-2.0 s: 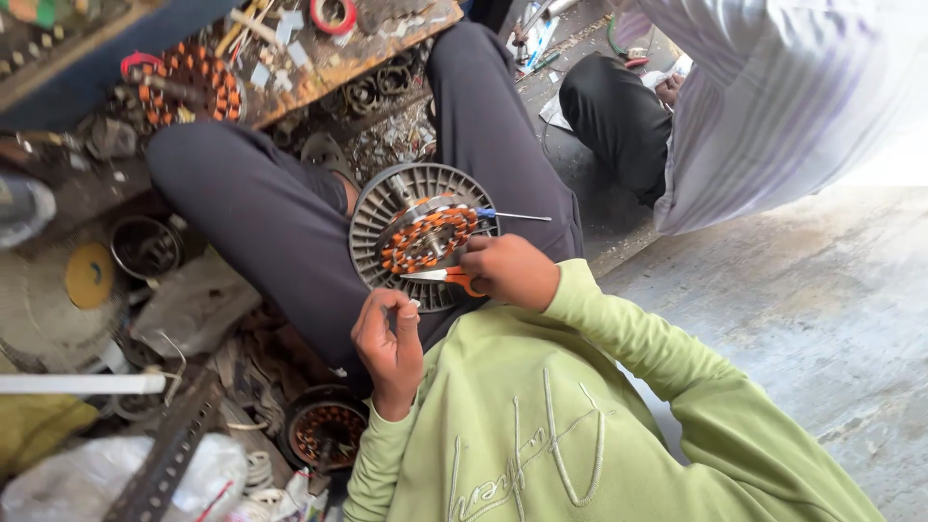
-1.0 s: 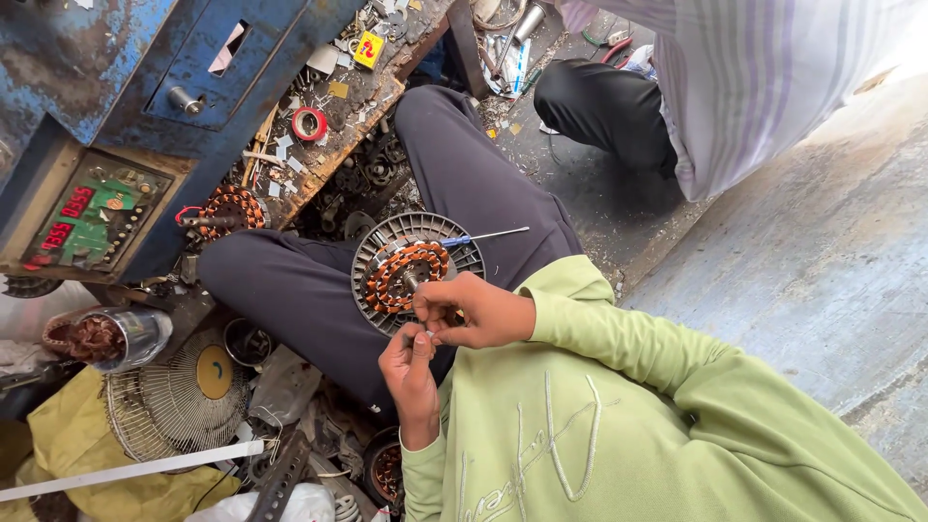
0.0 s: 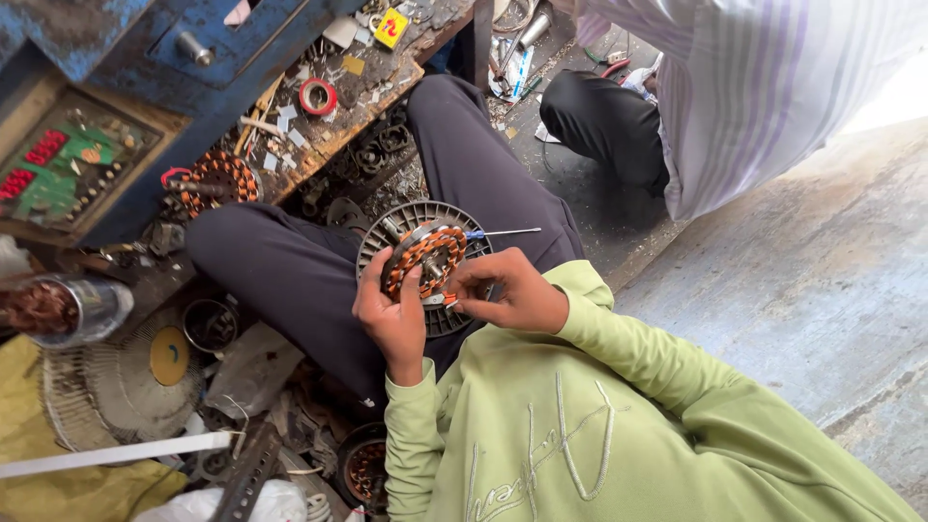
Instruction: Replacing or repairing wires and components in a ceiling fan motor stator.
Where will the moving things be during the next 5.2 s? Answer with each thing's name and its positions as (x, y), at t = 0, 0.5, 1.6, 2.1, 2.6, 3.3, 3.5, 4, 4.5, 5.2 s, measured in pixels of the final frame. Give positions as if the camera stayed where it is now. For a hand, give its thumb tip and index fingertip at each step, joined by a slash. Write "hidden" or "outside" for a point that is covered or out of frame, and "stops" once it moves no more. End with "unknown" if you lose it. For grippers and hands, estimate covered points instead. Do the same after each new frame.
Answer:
copper-wound fan stator with shaft: (425, 261) (412, 262) (418, 255) (416, 256) (418, 258) (395, 309) (399, 321) (450, 269) (449, 259) (457, 257)
small white insulation piece: (451, 302) (473, 279) (422, 252) (420, 253) (423, 256) (451, 347) (463, 313) (492, 230) (487, 249) (474, 262)
left hand: (414, 266)/(393, 249) (406, 267)/(388, 254) (420, 273)/(410, 259) (417, 271)/(408, 259) (419, 275)/(407, 262) (460, 322)/(378, 315) (416, 322)/(373, 316) (461, 267)/(428, 252) (465, 267)/(445, 263) (466, 271)/(464, 266)
right hand: (461, 306)/(456, 292) (480, 280)/(479, 274) (429, 250)/(421, 248) (427, 248)/(420, 246) (433, 251)/(428, 247) (449, 337)/(445, 332) (475, 314)/(473, 311) (488, 231)/(495, 224) (488, 248)/(491, 241) (490, 263)/(481, 258)

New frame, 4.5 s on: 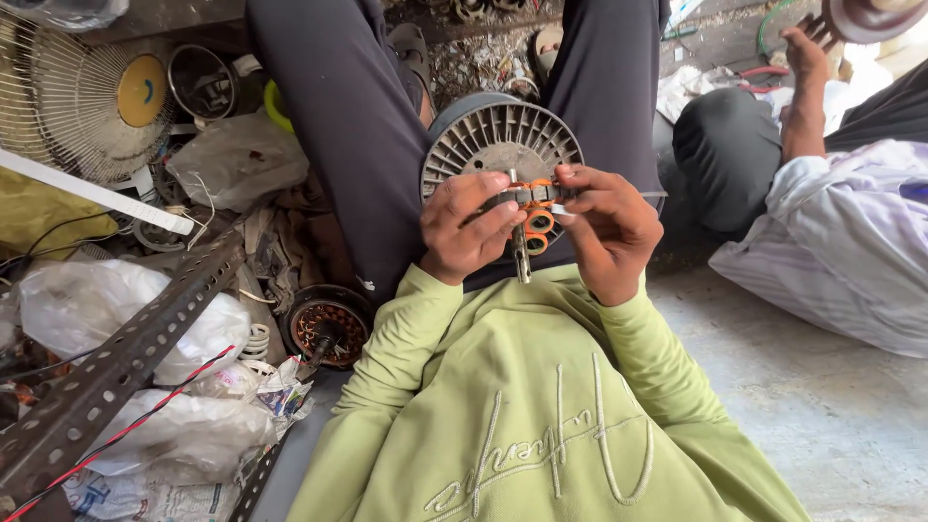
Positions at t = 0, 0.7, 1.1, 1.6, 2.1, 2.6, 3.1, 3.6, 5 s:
copper-wound fan stator with shaft: (516, 196) (525, 199) (523, 195) (520, 192) (516, 197) (493, 201) (499, 204) (497, 190) (524, 185)
small white insulation piece: (560, 210) (541, 216) (539, 211) (536, 209) (534, 208) (518, 203) (524, 211) (521, 189) (540, 209)
left hand: (526, 213)/(514, 198) (520, 217)/(526, 212) (521, 221)/(528, 211) (526, 224)/(532, 210) (519, 218)/(522, 207) (506, 205)/(491, 143) (505, 211)/(490, 147) (507, 190)/(494, 149) (531, 207)/(514, 163)
right hand: (561, 210)/(570, 206) (553, 226)/(554, 218) (544, 215)/(547, 205) (543, 214)/(544, 206) (544, 215)/(539, 207) (538, 213)/(519, 204) (534, 213)/(528, 208) (541, 209)/(519, 190) (544, 211)/(564, 197)

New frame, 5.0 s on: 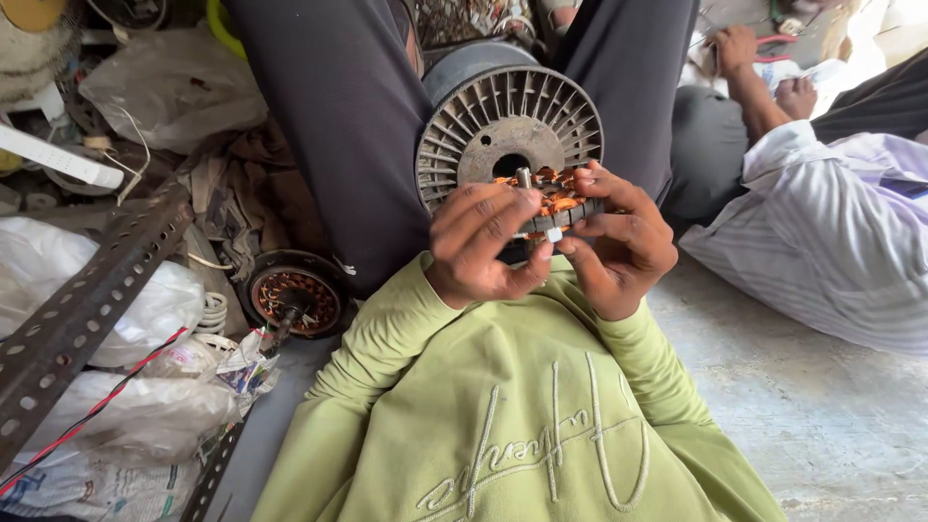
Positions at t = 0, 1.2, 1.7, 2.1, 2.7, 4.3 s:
copper-wound fan stator with shaft: (539, 207) (527, 184) (537, 188) (515, 202) (524, 240) (590, 203)
small white insulation piece: (552, 233) (549, 230) (565, 195) hidden hidden (604, 193)
left hand: (547, 237)/(536, 190) (524, 227)/(530, 193) (550, 205)/(556, 166) (526, 212)/(531, 181) (525, 251)/(521, 222) (600, 224)/(601, 215)
right hand: (558, 238)/(580, 222) (542, 239)/(587, 235) (590, 208)/(572, 195) (562, 212)/(542, 209) (561, 251)/(562, 248) outside

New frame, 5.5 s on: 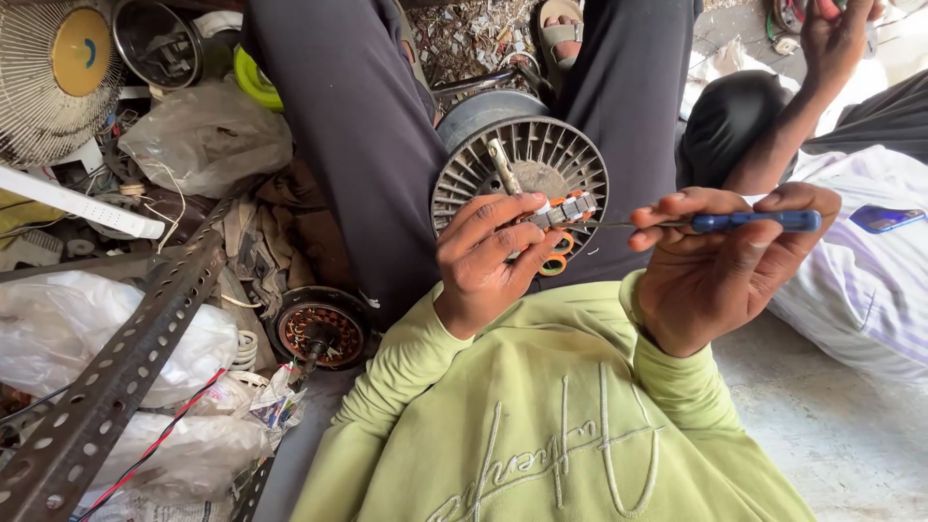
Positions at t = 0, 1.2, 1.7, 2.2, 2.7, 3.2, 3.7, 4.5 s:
copper-wound fan stator with shaft: (534, 220) (522, 216) (526, 221) (523, 238) (516, 240) (507, 239) (502, 241) (524, 235)
blue-handled screwdriver: (696, 223) (657, 265) (665, 326) (688, 243) (651, 239) (552, 251) (589, 276) (660, 285)
left hand: (556, 232)/(536, 233) (546, 226)/(528, 228) (547, 236)/(531, 234) (543, 244)/(514, 218) (538, 241)/(506, 210) (536, 239)/(502, 221) (531, 242)/(500, 218) (539, 240)/(522, 230)
right hand: (767, 231)/(760, 211) (685, 268)/(723, 254) (681, 344)/(713, 316) (763, 260)/(774, 208) (716, 248)/(720, 204) (577, 250)/(597, 205) (597, 280)/(628, 243) (730, 304)/(744, 262)

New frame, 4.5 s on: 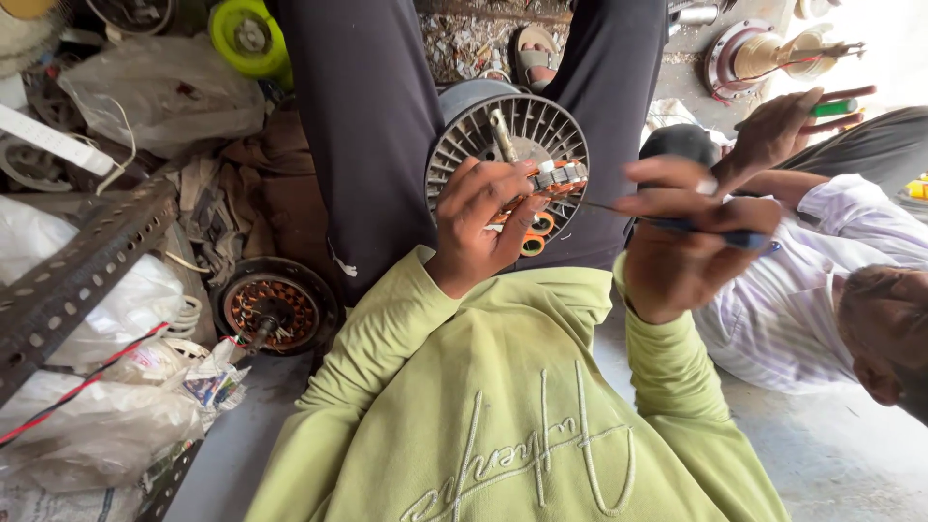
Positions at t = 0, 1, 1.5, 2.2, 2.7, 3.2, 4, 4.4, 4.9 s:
copper-wound fan stator with shaft: (528, 186) (556, 164) (542, 169) (537, 163) (520, 162) (535, 183) (547, 199) (534, 191) (533, 190)
small white insulation piece: (547, 167) (547, 167) (551, 172) (551, 166) (543, 160) (543, 147) (543, 127) (609, 184) (565, 212)
blue-handled screwdriver: (660, 220) (582, 198) (570, 181) stops
left hand: (539, 194)/(528, 178) (568, 146)/(556, 152) (560, 129)/(547, 139) (551, 139)/(543, 138) (536, 138)/(517, 132) (550, 201)/(554, 188) (560, 230)/(568, 214) (538, 213)/(545, 201) (536, 216)/(547, 198)
right hand: (719, 236)/(728, 206) (604, 207)/(603, 199) (577, 175)/(589, 169) (564, 164)/(565, 145) (587, 145)/(572, 137) (552, 160)/(551, 164) (542, 110)/(546, 122) (609, 169)/(608, 173) (571, 191)/(574, 191)

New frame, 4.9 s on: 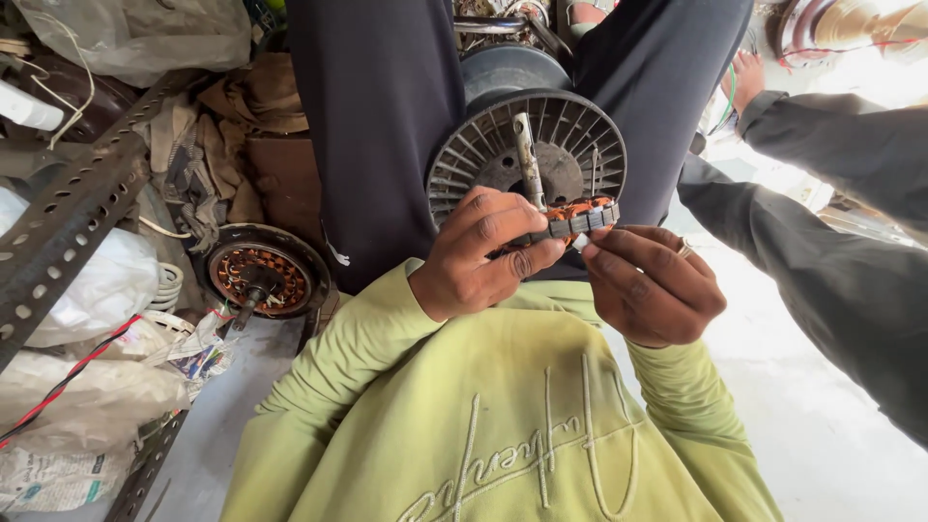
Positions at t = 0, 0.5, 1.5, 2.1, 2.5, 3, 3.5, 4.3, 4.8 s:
copper-wound fan stator with shaft: (548, 225) (554, 220) (548, 217) (549, 233) (544, 249) (545, 253) (543, 247) (538, 241) (556, 150)
small white insulation piece: (581, 244) (574, 242) (557, 242) (561, 251) (551, 269) (549, 252) hidden hidden hidden
left hand: (548, 250)/(564, 245) (546, 250)/(564, 248) (533, 243)/(532, 184) (543, 252)/(525, 166) (548, 264)/(503, 211) (540, 252)/(518, 209) (538, 245)/(536, 215) (545, 223)/(535, 186) (463, 285)/(460, 272)
right hand: (593, 234)/(597, 241) (582, 239)/(585, 244) (561, 245)/(568, 239) (562, 246)/(587, 231) (556, 272)/(587, 258) (555, 271)/(589, 264) (557, 263)/(593, 261) (565, 236)/(597, 238) (635, 267)/(649, 255)

